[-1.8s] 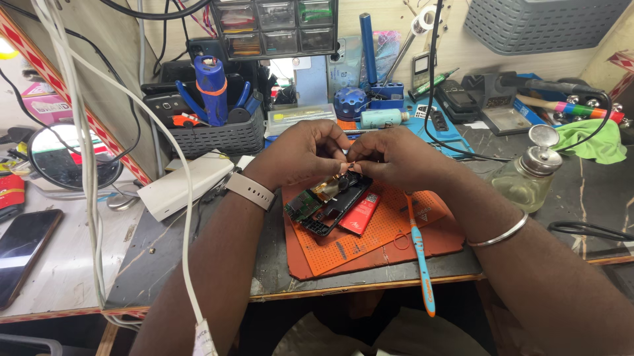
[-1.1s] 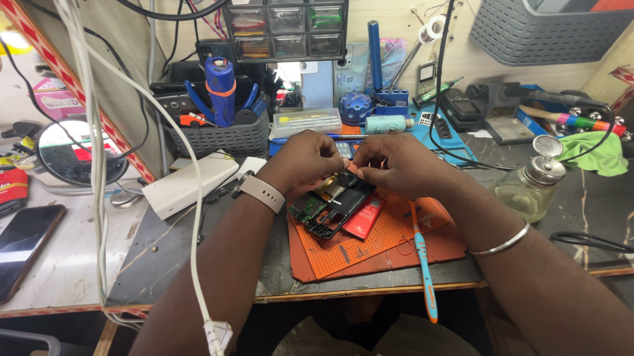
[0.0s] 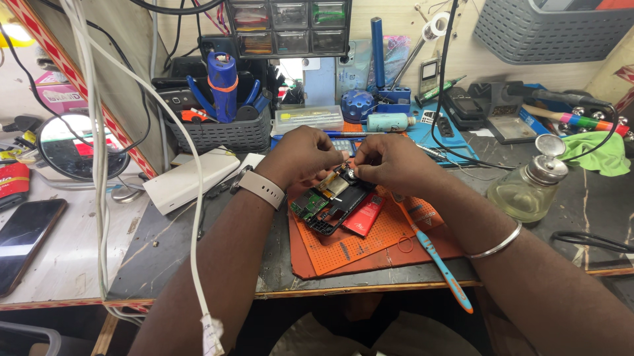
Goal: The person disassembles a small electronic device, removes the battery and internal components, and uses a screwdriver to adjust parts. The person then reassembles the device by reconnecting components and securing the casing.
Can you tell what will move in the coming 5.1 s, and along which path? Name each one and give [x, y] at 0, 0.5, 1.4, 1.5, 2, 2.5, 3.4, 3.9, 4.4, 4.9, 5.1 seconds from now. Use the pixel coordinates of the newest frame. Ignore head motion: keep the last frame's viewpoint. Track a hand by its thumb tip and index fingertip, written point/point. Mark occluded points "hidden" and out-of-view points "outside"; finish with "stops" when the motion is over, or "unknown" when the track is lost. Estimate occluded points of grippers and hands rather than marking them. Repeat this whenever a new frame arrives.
left hand: [346, 159]/[334, 164] [342, 186]/[331, 168] [346, 176]/[351, 170] [345, 174]/[352, 169] [347, 166]/[350, 165] [351, 169]/[351, 167] [353, 168]/[353, 164] [353, 168]/[354, 165] [343, 166]/[342, 161] [337, 165]/[336, 162] [356, 167]/[349, 164]
right hand: [356, 174]/[359, 169] [360, 175]/[357, 170] [364, 159]/[359, 149] [364, 163]/[360, 158] [365, 166]/[367, 164] [366, 164]/[362, 162] [363, 164]/[366, 171] [364, 166]/[366, 173] [370, 167]/[370, 165] [369, 178]/[369, 170] [368, 177]/[364, 165]

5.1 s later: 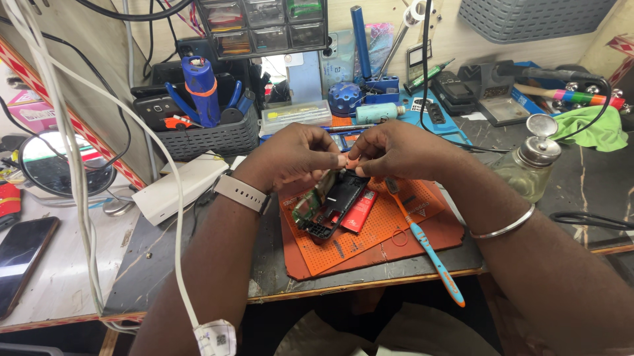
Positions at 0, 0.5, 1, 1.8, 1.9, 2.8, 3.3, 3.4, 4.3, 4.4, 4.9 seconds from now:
black phone housing: [338, 204] [332, 208] [333, 210] [331, 211] [331, 211] [335, 217] [337, 218] [336, 218] [342, 218] [346, 211] [353, 202]
phone circuit board with screen and keypad: [314, 199] [336, 209] [337, 210] [334, 212] [334, 214] [341, 218] [342, 219] [343, 221] [338, 227] [337, 216] [345, 200]
left hand: [344, 163]/[337, 161] [337, 173]/[334, 179] [353, 197]/[337, 179] [332, 220]/[340, 178] [335, 219]/[344, 178] [340, 223]/[341, 183] [339, 226]/[342, 183] [346, 216]/[344, 189] [363, 233]/[348, 182] [357, 232]/[354, 175] [356, 222]/[355, 181]
right hand: [357, 172]/[353, 160] [367, 174]/[362, 166] [368, 174]/[362, 165] [364, 174]/[362, 167] [362, 177]/[360, 168] [362, 180]/[361, 177] [363, 181]/[362, 179] [364, 182]/[361, 178] [362, 184]/[357, 182] [366, 183]/[360, 181] [372, 188]/[369, 186]

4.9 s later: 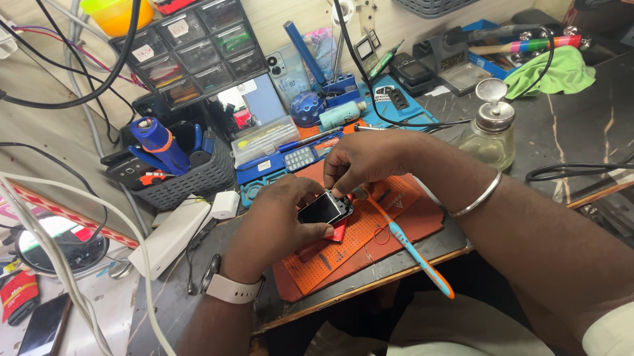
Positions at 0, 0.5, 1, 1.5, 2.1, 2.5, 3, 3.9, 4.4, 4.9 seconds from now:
black phone housing: [322, 216] [317, 217] [315, 218] [319, 221] [315, 218] [318, 217] [319, 218] [309, 229] stops
phone circuit board with screen and keypad: [314, 216] [309, 216] [306, 221] [301, 229] [295, 226] [297, 230] [293, 227] [288, 222] [284, 226] [287, 230]
small black plastic cover: hidden hidden hidden hidden hidden [318, 181] [336, 182] hidden hidden hidden
left hand: [328, 235]/[318, 195] [327, 233]/[318, 192] [328, 240]/[320, 200] [325, 226]/[317, 206] [296, 212]/[306, 201] [292, 221]/[300, 211] [278, 223]/[287, 213] [283, 214]/[286, 204] [290, 236]/[288, 203] [292, 232]/[294, 201]
right hand: [337, 198]/[336, 195] [335, 196]/[331, 193] [332, 195]/[331, 192] [339, 195]/[340, 194] [332, 182]/[332, 185] [329, 173]/[328, 171] [337, 171]/[336, 170] [326, 228]/[313, 210] [328, 209]/[324, 201] [313, 223]/[313, 211]

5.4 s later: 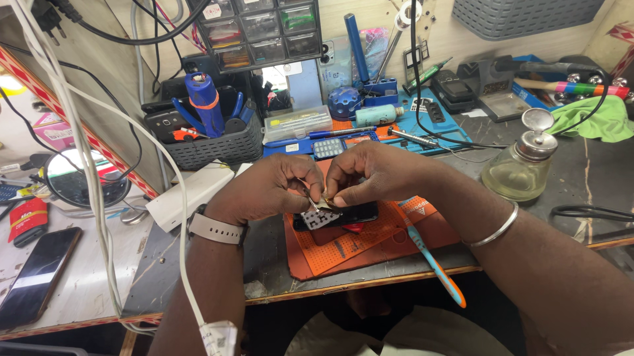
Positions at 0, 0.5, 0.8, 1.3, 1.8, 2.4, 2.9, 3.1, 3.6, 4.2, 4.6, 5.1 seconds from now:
left hand: [306, 210]/[313, 203] [298, 209]/[301, 201] [296, 210]/[303, 200] [306, 235]/[306, 199] [323, 234]/[332, 187] [328, 240]/[337, 186] [352, 223]/[345, 210] [350, 232]/[345, 217] [339, 230]/[348, 214] [339, 237]/[349, 217] stops
right hand: [337, 206]/[334, 200] [353, 200]/[350, 195] [360, 198]/[359, 196] [374, 216]/[356, 191] [375, 200]/[362, 187] [377, 206]/[370, 196] [380, 209]/[360, 195] [371, 208]/[360, 200] [370, 217]/[357, 210] [365, 219]/[360, 211] [366, 219]/[362, 207] [368, 217]/[368, 209]

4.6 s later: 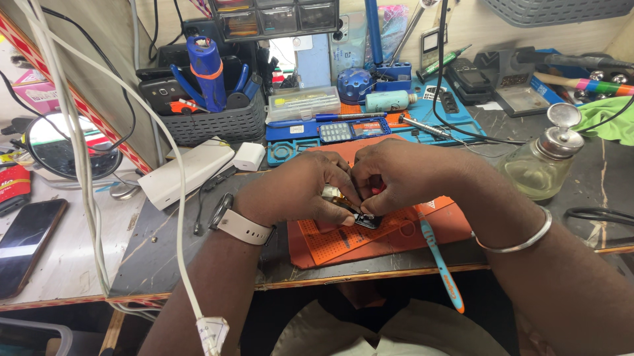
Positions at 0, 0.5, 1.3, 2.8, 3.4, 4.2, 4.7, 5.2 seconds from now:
left hand: [347, 230]/[360, 209] [347, 228]/[359, 207] [349, 227]/[358, 207] [343, 227]/[350, 199] [339, 231]/[351, 201] [335, 229]/[347, 201] [324, 234]/[347, 184] [317, 236]/[337, 179]
right hand: [373, 212]/[369, 199] [374, 210]/[375, 201] [376, 211]/[371, 202] [381, 214]/[370, 210] [373, 221]/[360, 213] [383, 214]/[368, 210] [387, 211]/[373, 209] [391, 219]/[373, 215]

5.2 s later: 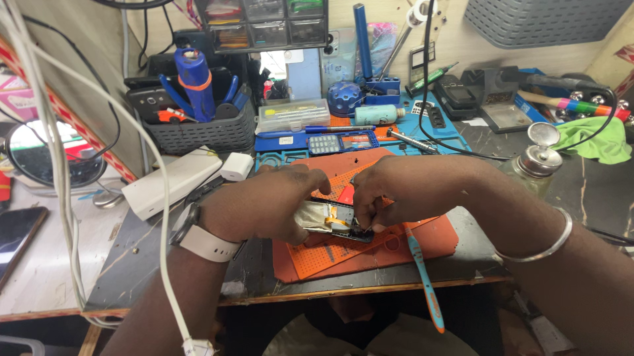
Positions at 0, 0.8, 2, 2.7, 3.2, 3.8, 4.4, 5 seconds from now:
phone circuit board with screen and keypad: [314, 216] [320, 208] [317, 211] [318, 207] [320, 204] [322, 203] [327, 205] [333, 199]
blue and orange toothbrush: [420, 261] [420, 261] [408, 262] [398, 263] [389, 257] [393, 252] [411, 258] [410, 241]
left hand: [307, 248]/[329, 191] [310, 234]/[341, 197] [308, 240]/[332, 201] [307, 240]/[335, 196] [308, 238]/[325, 194] [311, 235]/[329, 193] [316, 237]/[338, 190] [320, 229]/[335, 185]
right hand: [381, 233]/[363, 228] [362, 232]/[349, 230] [372, 231]/[357, 230] [376, 239]/[363, 225] [374, 240]/[362, 231] [376, 236]/[368, 226] [384, 232]/[370, 232] [395, 221]/[379, 200]

